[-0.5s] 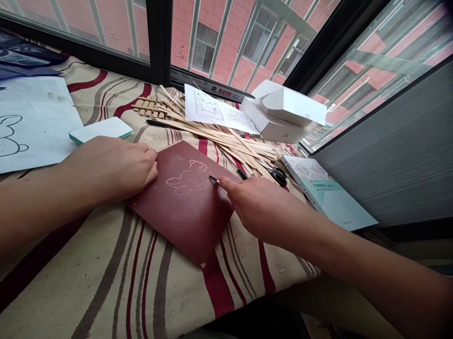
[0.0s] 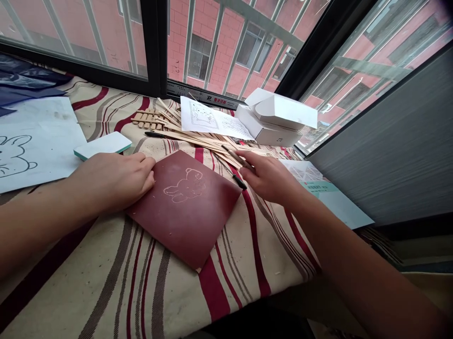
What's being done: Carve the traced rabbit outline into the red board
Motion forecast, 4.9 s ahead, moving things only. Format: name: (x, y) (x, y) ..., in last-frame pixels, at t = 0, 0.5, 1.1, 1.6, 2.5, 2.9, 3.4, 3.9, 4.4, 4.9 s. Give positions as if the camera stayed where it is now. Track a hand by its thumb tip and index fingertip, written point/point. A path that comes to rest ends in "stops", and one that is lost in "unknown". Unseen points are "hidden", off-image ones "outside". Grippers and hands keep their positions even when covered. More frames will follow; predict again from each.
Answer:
wooden-handled carving knife: (239, 160) (222, 172) stops
thin black-handled pointed tool: (237, 180) (236, 189) (235, 203) (230, 201) (228, 200) (227, 200) (227, 200) (228, 201) (228, 201) (248, 172)
right hand: (237, 172)/(227, 158) (234, 173)/(229, 169) (239, 205)/(224, 196) (240, 208)/(223, 198) (239, 208)/(222, 199) (241, 208)/(222, 200) (239, 208)/(221, 200) (240, 209)/(222, 200) (239, 209)/(223, 201) (244, 176)/(236, 159)

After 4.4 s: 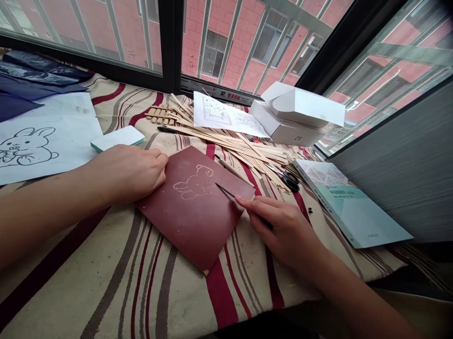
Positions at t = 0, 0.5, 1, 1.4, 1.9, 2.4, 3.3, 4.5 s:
wooden-handled carving knife: (234, 171) (234, 171) (236, 171) (231, 132) (248, 150) (234, 177) (232, 139) (215, 146)
thin black-handled pointed tool: (241, 202) (264, 172) (261, 174) (257, 176) stops
right hand: (252, 211)/(234, 201) (259, 176)/(250, 158) (240, 174)/(232, 168) (240, 134)/(233, 135) (257, 87)/(249, 128) (213, 143)/(224, 160) (218, 121)/(223, 127) (202, 124)/(206, 135)

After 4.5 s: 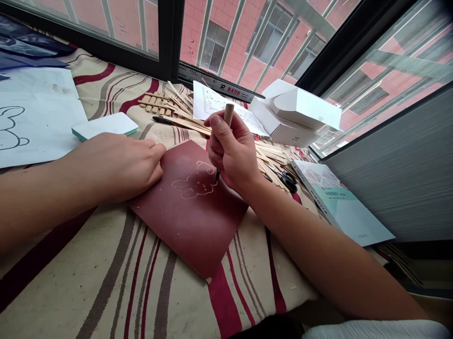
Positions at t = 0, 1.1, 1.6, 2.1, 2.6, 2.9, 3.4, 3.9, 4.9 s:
red carving board: (192, 206) (192, 206) (192, 206) (192, 206) (194, 202) (183, 201) (197, 204) (194, 190) (198, 193)
wooden-handled carving knife: (224, 139) (201, 139) (185, 154) (240, 128) (229, 154) (232, 153) (223, 155) (232, 166) (255, 136)
left hand: (153, 165)/(143, 169) (157, 163)/(148, 166) (158, 163)/(150, 166) (158, 161)/(149, 166) (155, 158)/(135, 153) (166, 156)/(165, 133) (156, 257)/(182, 167) (134, 167)/(151, 151) (169, 167)/(166, 148)
right hand: (207, 113)/(211, 127) (182, 128)/(188, 139) (178, 162)/(185, 175) (212, 136)/(223, 152) (226, 161)/(225, 164) (230, 162)/(225, 166) (231, 162)/(225, 164) (234, 173)/(232, 173) (230, 95)/(221, 145)

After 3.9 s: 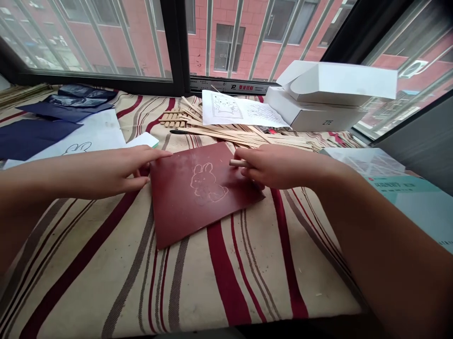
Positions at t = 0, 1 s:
red carving board: (202, 189) (187, 191)
wooden-handled carving knife: (241, 164) (225, 138)
left hand: (154, 174)/(169, 160) (182, 172)/(181, 155)
right hand: (244, 171)/(243, 171) (199, 107)/(203, 149)

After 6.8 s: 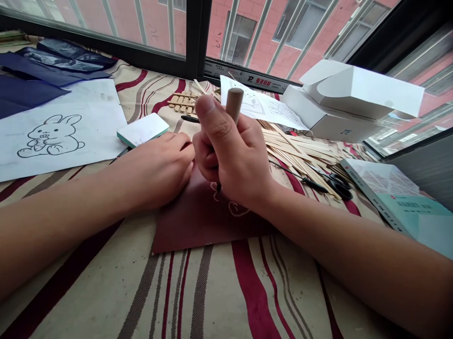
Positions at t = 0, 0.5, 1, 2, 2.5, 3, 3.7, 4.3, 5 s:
wooden-handled carving knife: (228, 132) (233, 137) (257, 143) (257, 148) (265, 154) (278, 140) (281, 125) (268, 145) (259, 138)
right hand: (176, 75)/(219, 153) (179, 86)/(220, 156) (210, 99)/(242, 159) (222, 103)/(236, 160) (238, 110)/(247, 173) (273, 67)/(276, 142) (257, 115)/(251, 142) (247, 160)/(246, 166) (242, 120)/(241, 156)

